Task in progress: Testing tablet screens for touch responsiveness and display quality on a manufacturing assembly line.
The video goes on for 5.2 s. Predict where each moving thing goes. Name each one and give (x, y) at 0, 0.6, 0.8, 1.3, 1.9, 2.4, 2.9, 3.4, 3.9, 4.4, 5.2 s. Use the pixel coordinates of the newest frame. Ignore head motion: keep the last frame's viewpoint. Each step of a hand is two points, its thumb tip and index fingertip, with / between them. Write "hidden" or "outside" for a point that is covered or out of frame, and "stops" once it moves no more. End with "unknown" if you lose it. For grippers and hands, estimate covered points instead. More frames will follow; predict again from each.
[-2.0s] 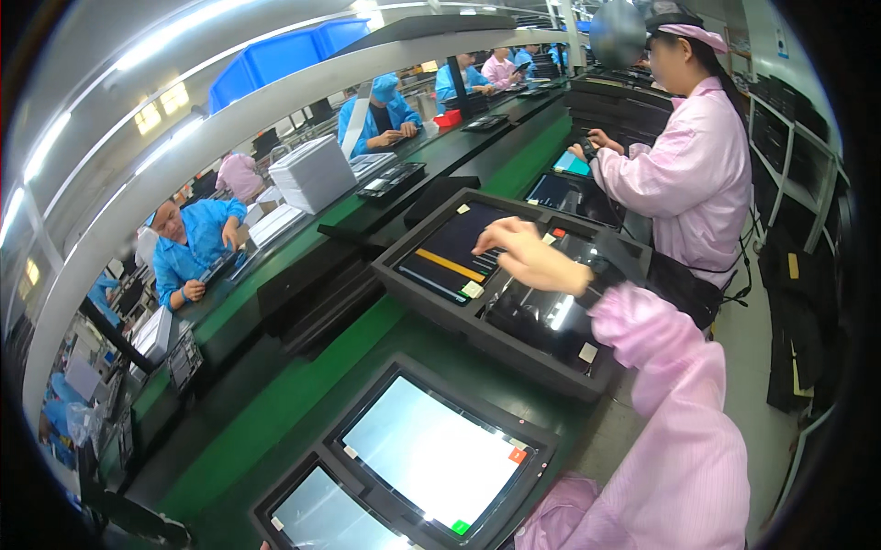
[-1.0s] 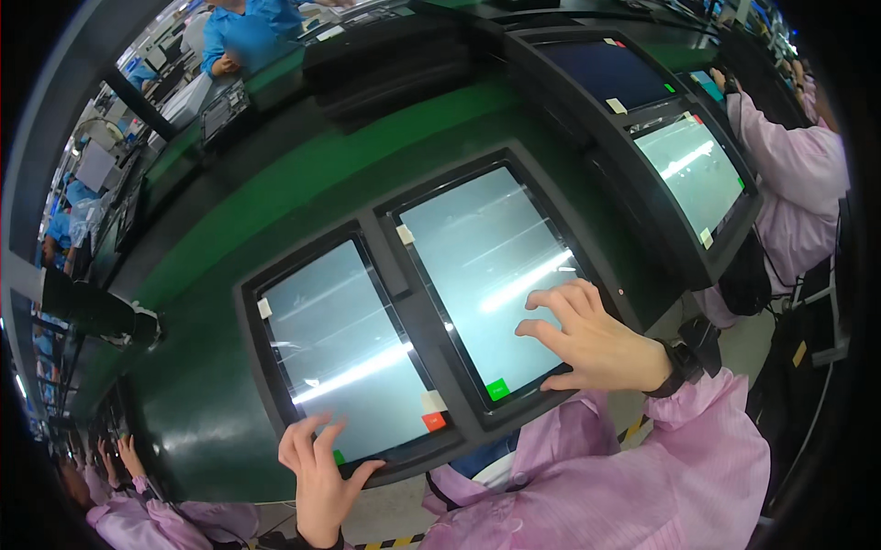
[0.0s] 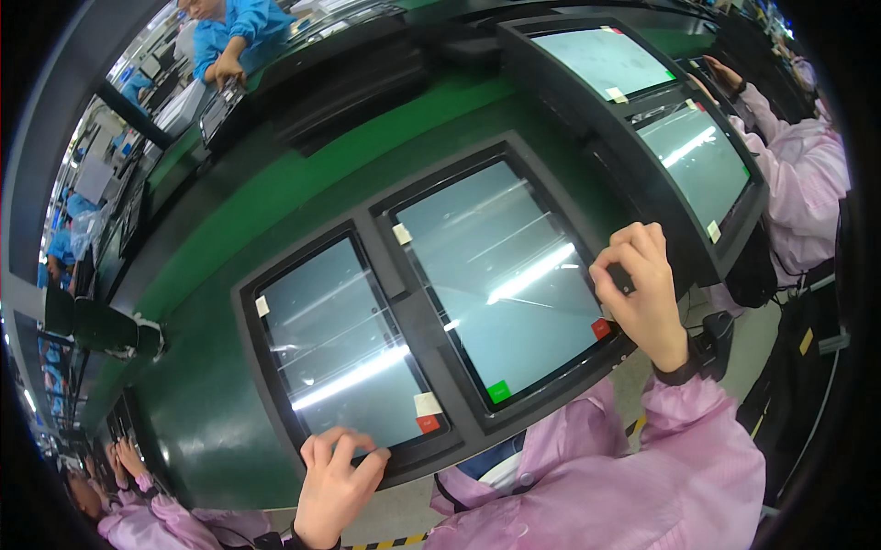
left hand: (374, 471)/(386, 456) (341, 450)/(345, 437) (378, 384)/(396, 365) (357, 472)/(352, 459) (283, 427)/(263, 399) (275, 382)/(259, 354) (272, 386)/(253, 353) (261, 341)/(249, 309) (266, 336)/(257, 305) (319, 396)/(311, 364) (411, 465)/(406, 424)
right hand: (599, 281)/(605, 275) (608, 258)/(614, 261) (605, 258)/(612, 260) (572, 344)/(571, 333) (541, 278)/(515, 251) (532, 253)/(506, 229) (530, 255)/(503, 233) (447, 225)/(426, 211) (444, 233)/(427, 220) (509, 272)/(490, 256) (621, 349)/(587, 317)

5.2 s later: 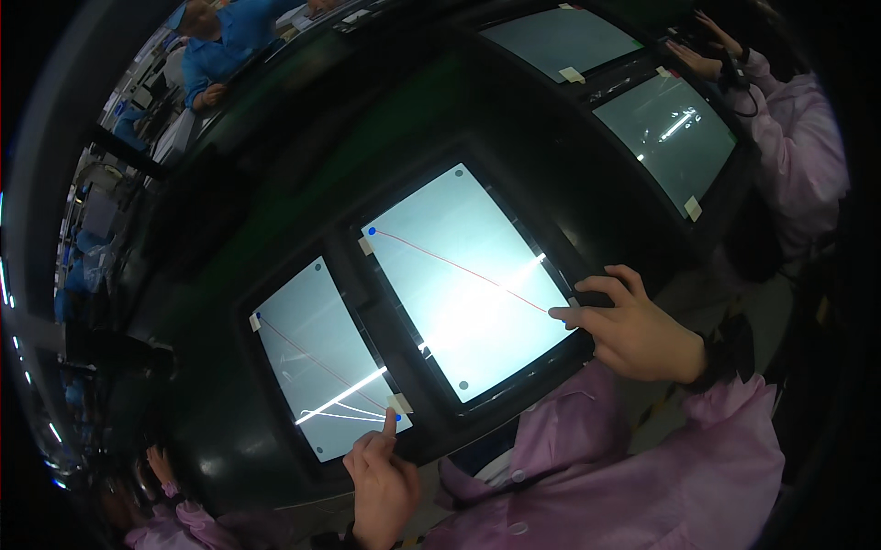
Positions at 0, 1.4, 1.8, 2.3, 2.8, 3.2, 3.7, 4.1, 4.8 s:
left hand: (397, 461)/(387, 422) (308, 310)/(303, 278) (311, 380)/(304, 350) (326, 467)/(321, 425) (325, 466)/(317, 424) (298, 344)/(286, 306) (309, 352)/(300, 319) (324, 459)/(311, 429) (291, 453)/(268, 436)
right hand: (600, 343)/(558, 313) (490, 195)/(473, 177) (501, 294)/(477, 271) (513, 403)/(468, 376) (520, 404)/(472, 381) (539, 360)/(517, 337) (542, 359)/(521, 337) (546, 353)/(522, 332) (537, 304)/(503, 269)

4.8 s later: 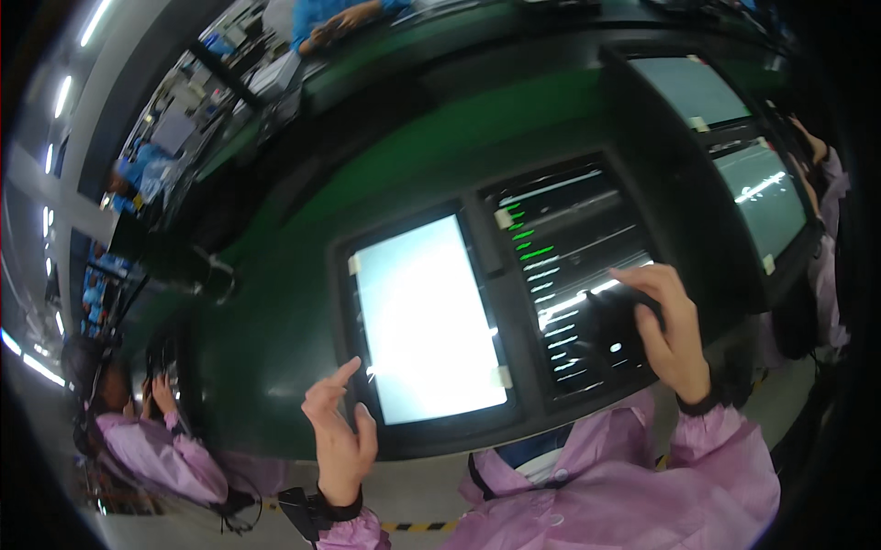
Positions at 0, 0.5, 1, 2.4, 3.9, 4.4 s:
left hand: (356, 409)/(344, 387) (362, 351)/(353, 327) (395, 278)/(394, 241) (382, 449)/(367, 419) (461, 395)/(469, 347) (430, 295)/(428, 259)
right hand: (647, 309)/(632, 271) (607, 271)/(592, 247) (568, 216)/(552, 191) (669, 356)/(664, 323) (568, 365)/(564, 335) (544, 251)/(537, 223)

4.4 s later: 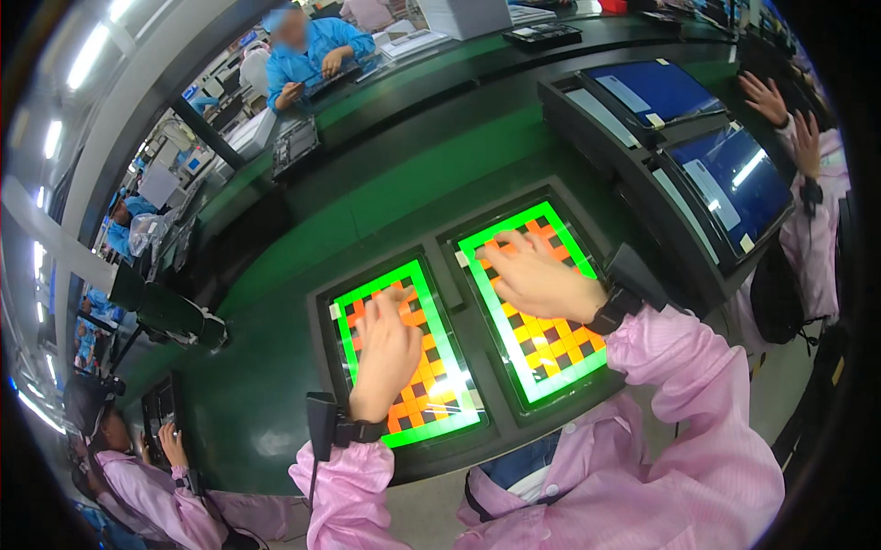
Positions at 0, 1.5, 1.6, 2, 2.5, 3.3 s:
left hand: (404, 331)/(399, 299) (420, 419)/(415, 382) (415, 422)/(410, 384) (423, 452)/(418, 413) (349, 336)/(343, 304) (364, 355)/(359, 321)
right hand: (502, 281)/(494, 258) (553, 365)/(541, 337) (559, 363)/(545, 334) (560, 396)/(541, 363) (614, 342)/(598, 307) (559, 354)/(537, 322)

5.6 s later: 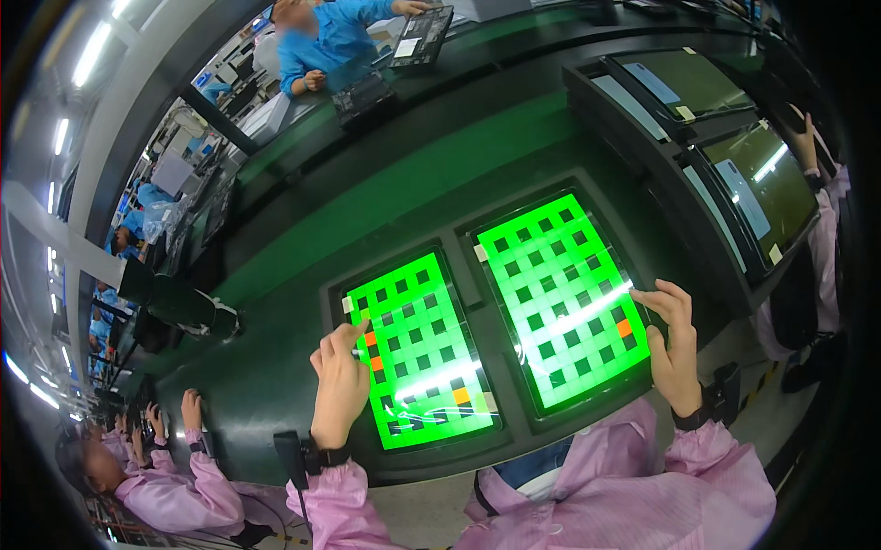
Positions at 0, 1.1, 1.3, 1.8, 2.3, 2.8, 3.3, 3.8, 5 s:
black foam tray holding two tablets: (485, 326) (359, 378) (283, 375) (293, 371) (308, 363) hidden hidden hidden hidden
pair of tablets on a thin black tray: (716, 132) (716, 132) (716, 132) (716, 132) (716, 132) (725, 123) (745, 126) (637, 231) (470, 329)
left hand: (354, 367)/(353, 327) (321, 451)/(283, 454) (387, 447)/(340, 433) (535, 417)/(525, 385) (659, 406)/(671, 377) (762, 361)/(769, 315) (784, 259)/(779, 238) (483, 365)/(505, 339) (387, 321)/(392, 287)
right hand: (658, 333)/(646, 298) (515, 367)/(508, 328) (398, 415)/(378, 389) (801, 268)/(803, 256) (810, 218)/(801, 219) (820, 200)/(816, 200) (826, 207)/(820, 207) (747, 323)/(701, 296) (590, 255)/(562, 230)

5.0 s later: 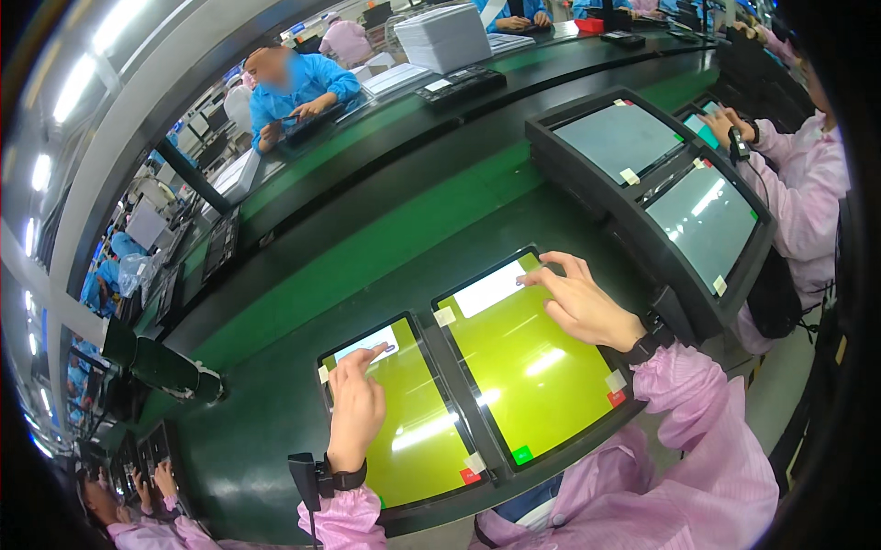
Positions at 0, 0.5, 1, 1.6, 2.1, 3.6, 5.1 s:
black foam tray holding two tablets: (658, 179) (658, 179) (658, 179) (658, 179) (658, 179) (523, 285) (463, 384)
left hand: (370, 382)/(372, 351) (341, 482)/(313, 458) (377, 502)/(330, 476) (335, 425)/(317, 399) (358, 458)/(337, 421) (336, 451)/(368, 415) (415, 513)/(406, 481)
right hand: (559, 302)/(529, 282) (573, 436)/(542, 419) (575, 458)/(549, 445) (549, 324)/(525, 300) (705, 339)/(708, 316) (685, 233)/(638, 250) (592, 437)/(579, 414)

